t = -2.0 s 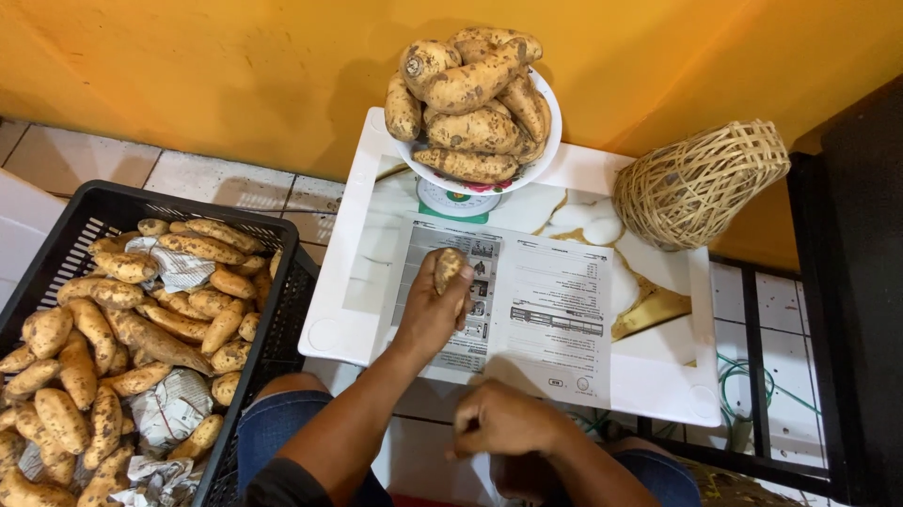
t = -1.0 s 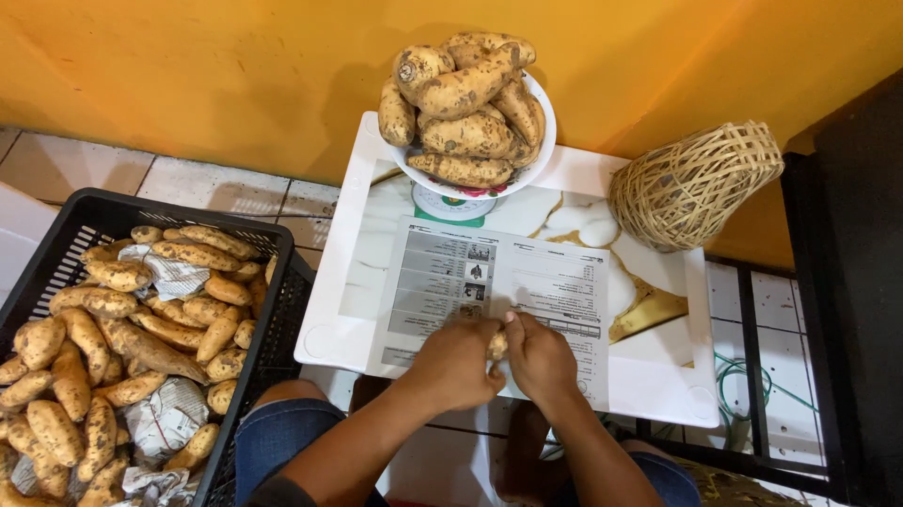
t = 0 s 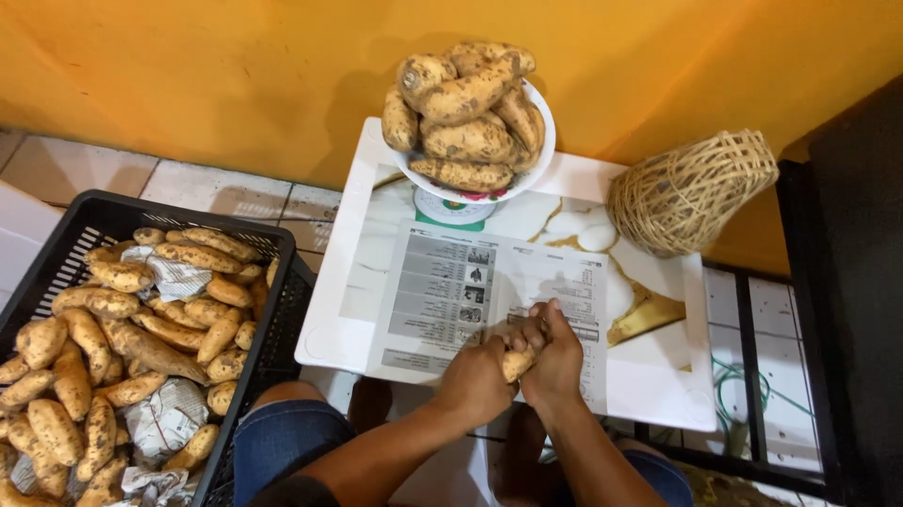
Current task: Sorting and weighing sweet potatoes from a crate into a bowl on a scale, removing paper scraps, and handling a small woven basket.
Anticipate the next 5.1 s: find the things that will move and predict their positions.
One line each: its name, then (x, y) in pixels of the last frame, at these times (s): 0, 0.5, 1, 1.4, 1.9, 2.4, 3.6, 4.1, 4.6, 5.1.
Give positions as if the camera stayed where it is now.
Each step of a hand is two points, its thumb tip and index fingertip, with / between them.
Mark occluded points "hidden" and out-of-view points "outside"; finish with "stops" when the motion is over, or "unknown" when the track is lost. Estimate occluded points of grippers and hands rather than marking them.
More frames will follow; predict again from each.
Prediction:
tapered sweet potato: (516, 362) (520, 380) (528, 411) (511, 368) (524, 388) (526, 380) (489, 315) (501, 308) (504, 304) (509, 300)
left hand: (509, 385)/(506, 352) (531, 425)/(526, 406) (546, 460)/(531, 450) (524, 393)/(526, 389) (540, 425)/(540, 408) (542, 420)/(536, 412) (467, 296)/(485, 327) (481, 299)/(494, 318) (513, 340)/(499, 311) (497, 338)/(495, 311)
right hand: (554, 299)/(535, 319) (529, 317)/(517, 340) (552, 362)/(555, 401) (534, 302)/(527, 342) (539, 317)/(532, 354) (542, 310)/(526, 342) (547, 301)/(522, 285) (486, 330)/(492, 298) (509, 308)/(502, 297) (518, 305)/(505, 308)

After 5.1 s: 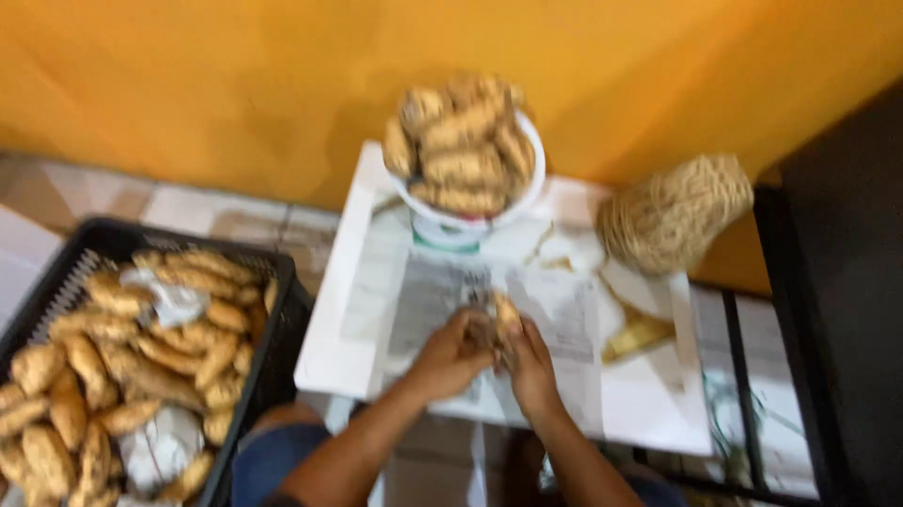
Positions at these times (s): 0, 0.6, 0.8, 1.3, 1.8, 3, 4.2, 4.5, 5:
tapered sweet potato: (504, 318) (480, 348) (510, 319) (555, 102) (460, 81) (452, 88) stops
left hand: (493, 355)/(490, 329) (460, 309)/(461, 325) (447, 296)/(453, 317) (494, 337)/(487, 344) (491, 343)/(484, 345) (491, 345)/(486, 346) (429, 396)/(430, 386) (232, 399)/(225, 397) (228, 362)/(198, 336)
right hand: (512, 323)/(500, 326) (490, 336)/(479, 349) (510, 326)/(502, 323) (550, 126)/(555, 66) (471, 99)/(452, 58) (535, 48)/outside (501, 349)/(508, 373) (485, 361)/(491, 371) (483, 365)/(481, 362)

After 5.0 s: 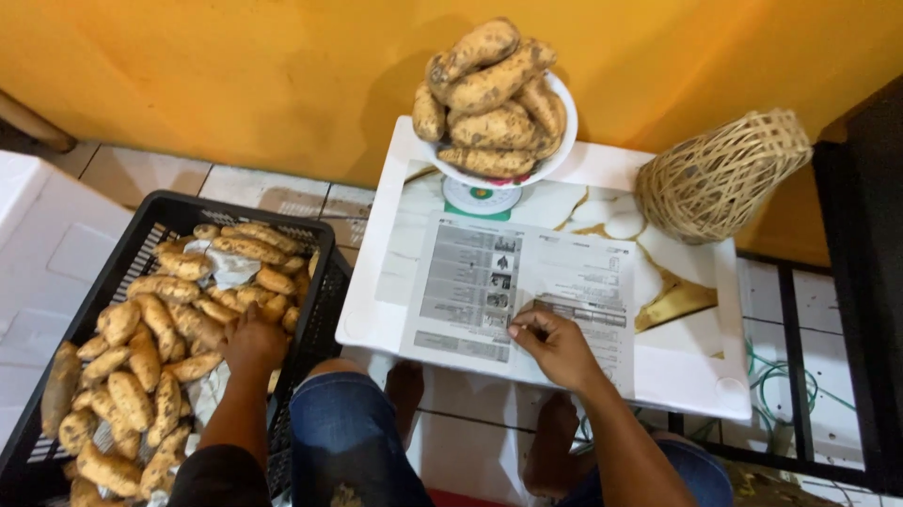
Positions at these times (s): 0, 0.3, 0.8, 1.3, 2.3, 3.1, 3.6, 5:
small sweet potato: (272, 308) (271, 309) (387, 305) (529, 351) (565, 383) (561, 369) (532, 346) (553, 390)
left hand: (277, 325)/(251, 302) (274, 325)/(255, 306) (373, 305)/(399, 280) (529, 376)/(533, 353) (551, 434)/(526, 418) (560, 420)/(534, 404) (534, 357)/(542, 355) (564, 437)/(538, 424)
right hand: (512, 330)/(511, 327) (512, 334)/(510, 330) (512, 331)/(515, 303) (536, 322)/(535, 333) (554, 358)/(553, 373) (545, 343)/(552, 362) (543, 292)/(537, 328) (539, 351)/(568, 371)

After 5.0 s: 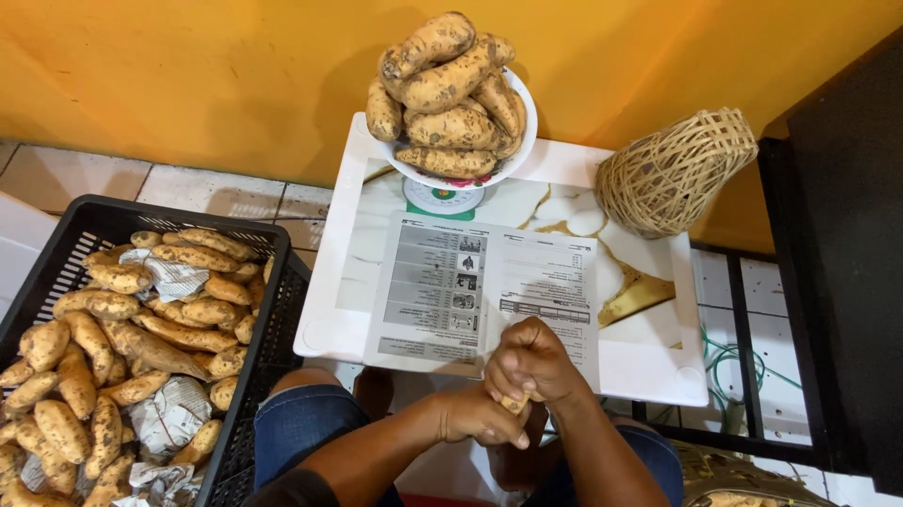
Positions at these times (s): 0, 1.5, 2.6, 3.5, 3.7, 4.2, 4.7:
small sweet potato: (515, 399) (525, 311) (475, 356) (480, 361) (469, 355) (477, 339) (491, 335)
left hand: (529, 442)/(502, 430) (479, 318)/(479, 301) (498, 353)/(494, 351) (490, 347)/(489, 351) (493, 349)/(480, 353) (473, 312)/(467, 326) (456, 283)/(455, 321)
right hand: (500, 358)/(530, 376) (498, 313)/(511, 305) (457, 399)/(463, 379) (464, 402)/(472, 384) (466, 401)/(455, 360) (475, 352)/(481, 325) (496, 330)/(486, 365)

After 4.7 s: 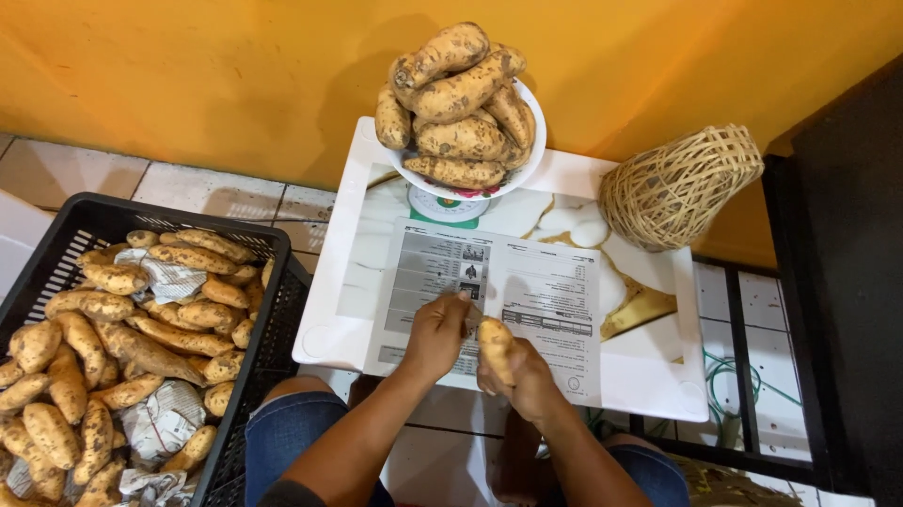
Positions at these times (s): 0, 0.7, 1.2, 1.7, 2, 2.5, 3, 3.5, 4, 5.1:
small sweet potato: (497, 348) (520, 306) (595, 175) (551, 67) (532, 67) (535, 75) (538, 85) (551, 111) (547, 111) (552, 69)
left hand: (462, 294)/(461, 332) (480, 322)/(485, 319) (492, 338)/(492, 333) (495, 343)/(493, 342) (496, 347)/(495, 346) (495, 354)/(495, 345) (495, 358)/(492, 349) (495, 362)/(490, 353) stops
right hand: (503, 343)/(491, 378) (539, 302)/(505, 296) (581, 185)/(593, 166) (547, 88)/(558, 50) (532, 86)/(542, 45) (534, 87)/(552, 41) (534, 98)/(550, 53) (543, 110)/(556, 69) (539, 105)/(550, 78) (540, 70)/(560, 28)

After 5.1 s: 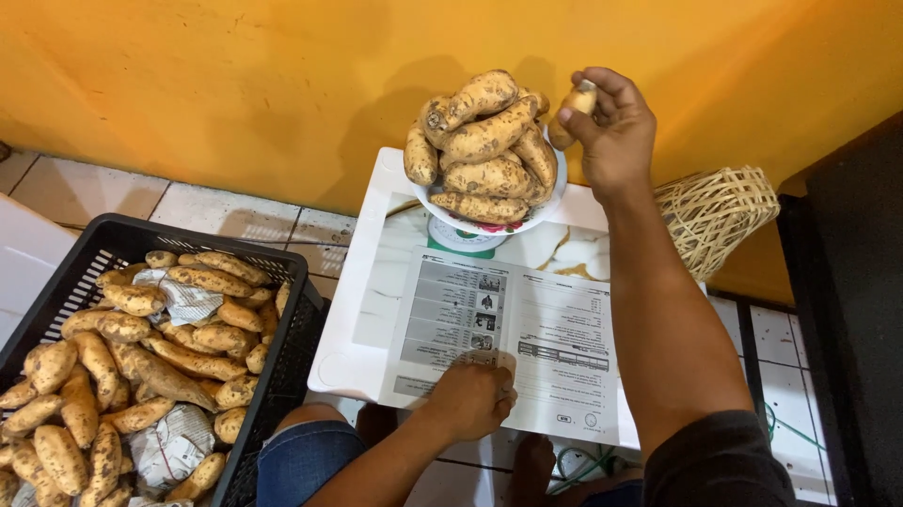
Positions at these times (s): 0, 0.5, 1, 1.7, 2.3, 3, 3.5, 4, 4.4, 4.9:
small sweet potato: (573, 113) (556, 119) stops
small woven bamboo basket: (713, 218) (713, 218) (713, 218) (713, 218) (713, 218) (713, 218) (713, 218) (703, 226) (727, 212) (765, 223)
right hand: (562, 113)/(583, 76) (548, 128)/(563, 79) (553, 129)/(572, 83) (524, 397)/(511, 364) (500, 379)/(516, 419) (508, 381)/(515, 417) (729, 231)/(772, 220) (736, 204)/(768, 189) (766, 202)/(803, 182) (796, 235)/(859, 215)

